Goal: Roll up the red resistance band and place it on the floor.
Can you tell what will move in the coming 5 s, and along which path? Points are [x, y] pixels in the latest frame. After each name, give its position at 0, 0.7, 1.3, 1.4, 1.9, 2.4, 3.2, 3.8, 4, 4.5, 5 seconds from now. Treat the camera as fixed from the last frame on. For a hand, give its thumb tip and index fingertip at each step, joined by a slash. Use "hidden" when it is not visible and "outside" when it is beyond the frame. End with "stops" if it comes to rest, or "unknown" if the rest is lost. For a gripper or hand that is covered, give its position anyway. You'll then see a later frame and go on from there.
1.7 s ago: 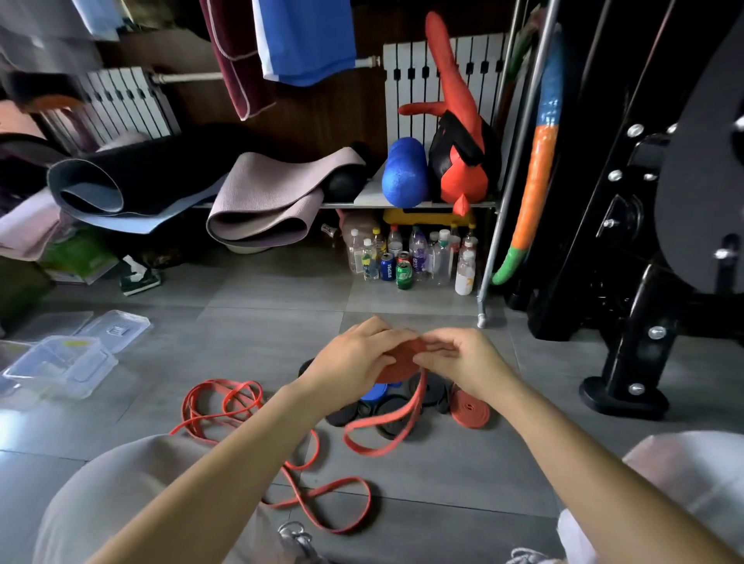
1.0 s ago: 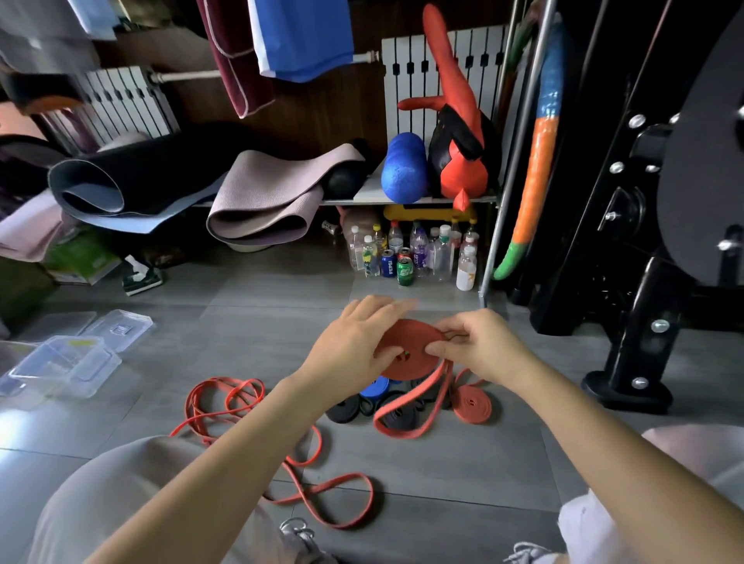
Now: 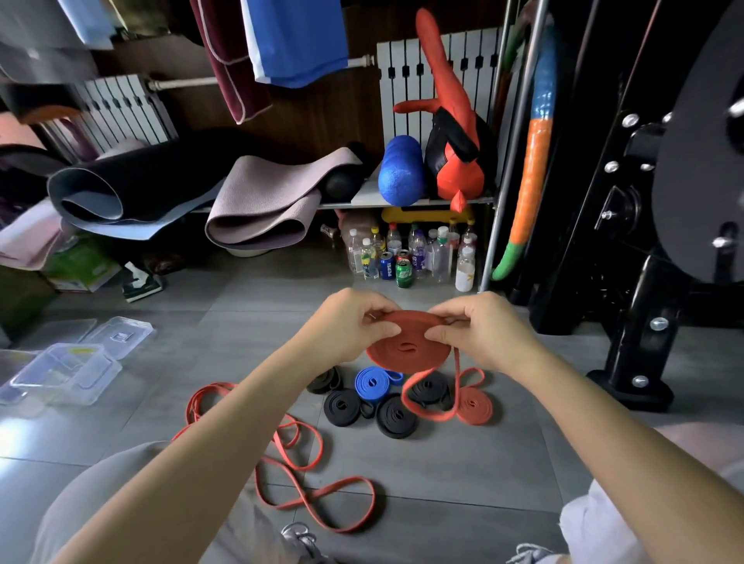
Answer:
red resistance band: [408, 342] [407, 317] [407, 339] [406, 336] [408, 338] [403, 332] [408, 335] [398, 334] [396, 333] [396, 329] [419, 291]
left hand: [397, 327]/[403, 315] [388, 306]/[392, 287] [403, 316]/[407, 303] [398, 316]/[405, 305] [401, 333]/[398, 311] [396, 323]/[400, 295] [389, 300]/[400, 299] [385, 317]/[384, 298] [381, 317]/[379, 296] [383, 311]/[382, 291] [406, 265]/[383, 258]
right hand: [422, 334]/[415, 318] [437, 321]/[437, 299] [418, 327]/[414, 310] [425, 327]/[419, 308] [431, 338]/[430, 320] [425, 328]/[420, 308] [428, 317]/[427, 299] [441, 315]/[438, 305] [440, 317]/[435, 298] [438, 313]/[436, 300] [459, 275]/[457, 267]

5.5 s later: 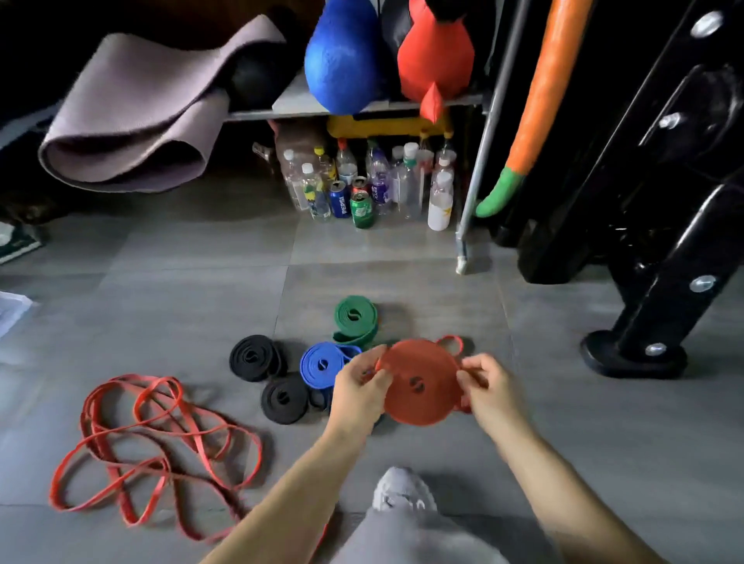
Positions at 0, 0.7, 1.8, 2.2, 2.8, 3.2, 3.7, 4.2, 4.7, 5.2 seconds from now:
red resistance band: [418, 381] [445, 390] [454, 394] [454, 395] [456, 395] [443, 387] stops
red resistance band: [453, 347] [453, 347] [490, 351] [491, 357] [489, 370] [489, 360] stops
red resistance band: [192, 465] [192, 465] [192, 465] [192, 465] [192, 465] [192, 465] [222, 515] [229, 435] [197, 368] [237, 353]
left hand: [388, 372]/[393, 351] [428, 379]/[433, 371] [463, 375]/[466, 359] [462, 383]/[465, 365] [457, 382]/[469, 357] [373, 386]/[381, 373] [277, 517]/[283, 507] [260, 414]/[263, 406] [49, 370]/[41, 348] unknown
right hand: [459, 374]/[457, 370] [463, 391]/[471, 384] [501, 347]/[515, 345] [501, 355]/[517, 352] [502, 370]/[518, 368] [456, 382]/[471, 362] [325, 479]/[319, 464] [290, 414]/[281, 415] [63, 424]/[34, 365] outside

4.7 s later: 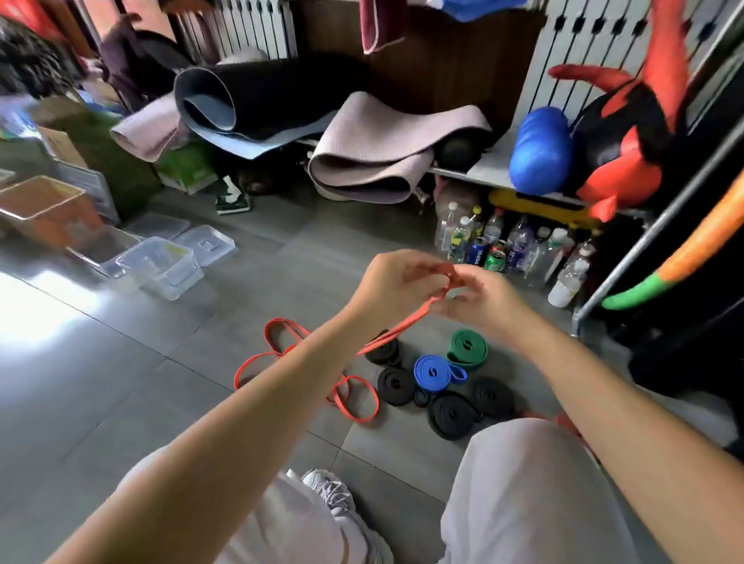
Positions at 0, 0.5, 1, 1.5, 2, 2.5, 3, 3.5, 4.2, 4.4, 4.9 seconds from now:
red resistance band: [401, 324] [455, 321] [503, 366] [444, 424] [480, 447] [476, 427] [456, 412] [473, 403] [461, 402] [461, 376] [471, 358]
left hand: [439, 284]/[445, 273] [367, 210]/[375, 197] [395, 246]/[402, 232] [458, 376]/[471, 363] [465, 411]/[432, 399] [476, 413]/[471, 407] [460, 409]/[463, 404] [464, 418]/[467, 416] [469, 420]/[474, 409] [468, 386]/[471, 381] [482, 389]/[490, 369]
right hand: [427, 311]/[428, 279] [447, 315]/[447, 319] [488, 329]/[499, 342] [451, 413]/[446, 389] [476, 404]/[468, 403] [478, 406]/[482, 380] [470, 408]/[464, 392] [472, 408]/[472, 392] [467, 425]/[460, 415] [476, 411]/[483, 398] [495, 402]/[495, 392]

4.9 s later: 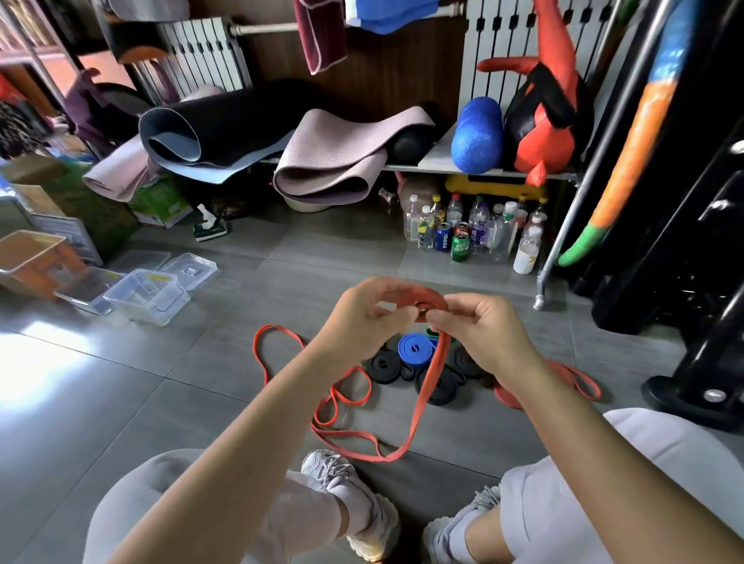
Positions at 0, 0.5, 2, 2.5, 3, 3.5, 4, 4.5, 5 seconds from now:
red resistance band: [428, 312] [415, 296] [418, 234] [385, 184] [414, 245] [417, 295] [431, 268] [428, 284] [440, 269]
left hand: [411, 307]/[416, 292] [404, 292]/[409, 288] [405, 234]/[409, 220] [375, 184]/[379, 173] [400, 248]/[402, 239] [417, 288]/[421, 268] [419, 264]/[427, 254] [420, 280]/[427, 266] [432, 269]/[429, 251]
right hand: [423, 315]/[419, 305] [418, 305]/[416, 291] [422, 292]/[418, 279] [461, 148]/[453, 159] [426, 276]/[426, 268] [423, 305]/[420, 298] [440, 286]/[443, 267] [438, 295]/[436, 275] [449, 284]/[452, 265]

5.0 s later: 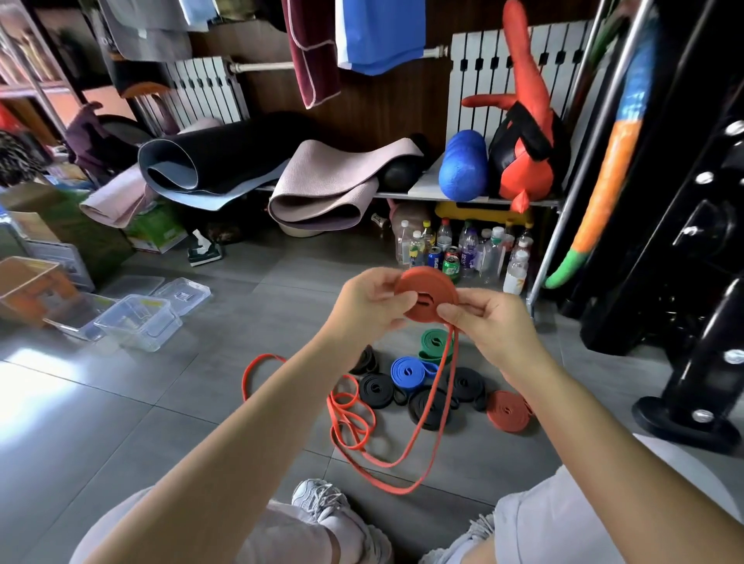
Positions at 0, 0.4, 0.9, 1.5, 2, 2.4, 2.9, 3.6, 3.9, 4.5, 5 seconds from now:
red resistance band: [424, 295] [420, 299] [425, 304] [417, 279] [429, 268] [435, 270] [439, 276] [449, 257] [454, 257] [460, 297] [458, 297]
left hand: [417, 295]/[414, 278] [412, 291]/[418, 275] [414, 296]/[412, 282] [399, 273]/[404, 263] [403, 255]/[407, 250] [421, 256]/[429, 245] [436, 282]/[432, 251] [448, 255]/[441, 241] [455, 253]/[445, 242] [448, 289]/[454, 281] [443, 296]/[440, 280]
right hand: [434, 309]/[436, 292] [435, 312]/[431, 293] [435, 303]/[432, 287] [437, 291]/[440, 280] [451, 259]/[451, 245] [448, 276]/[452, 258] [446, 278]/[442, 273] [468, 267]/[473, 256] [476, 265]/[477, 256] [468, 296]/[470, 280] [473, 300]/[471, 284]

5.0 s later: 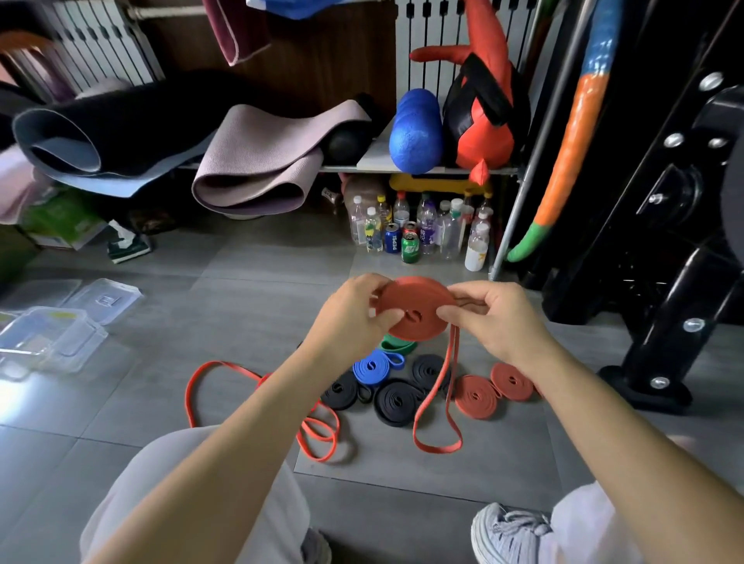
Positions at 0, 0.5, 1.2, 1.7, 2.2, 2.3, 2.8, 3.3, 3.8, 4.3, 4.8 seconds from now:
red resistance band: [415, 309] [413, 296] [419, 339] [421, 299] [413, 321] [410, 310] [412, 314] [410, 297] [418, 339] [417, 310] [412, 347]
left hand: [396, 309]/[392, 287] [398, 295]/[395, 277] [406, 326]/[422, 303] [395, 301]/[392, 285] [407, 314]/[407, 300] [401, 305]/[399, 288] [402, 313]/[395, 263] [379, 287]/[382, 270] [412, 332]/[421, 292] [392, 299]/[397, 277] [396, 320]/[405, 315]
right hand: [433, 312]/[430, 294] [435, 305]/[441, 286] [427, 328]/[420, 311] [445, 305]/[448, 284] [433, 316]/[434, 290] [438, 312]/[438, 286] [437, 314]/[435, 294] [441, 304]/[445, 283] [425, 330]/[421, 312] [448, 310]/[450, 287] [433, 337]/[427, 319]

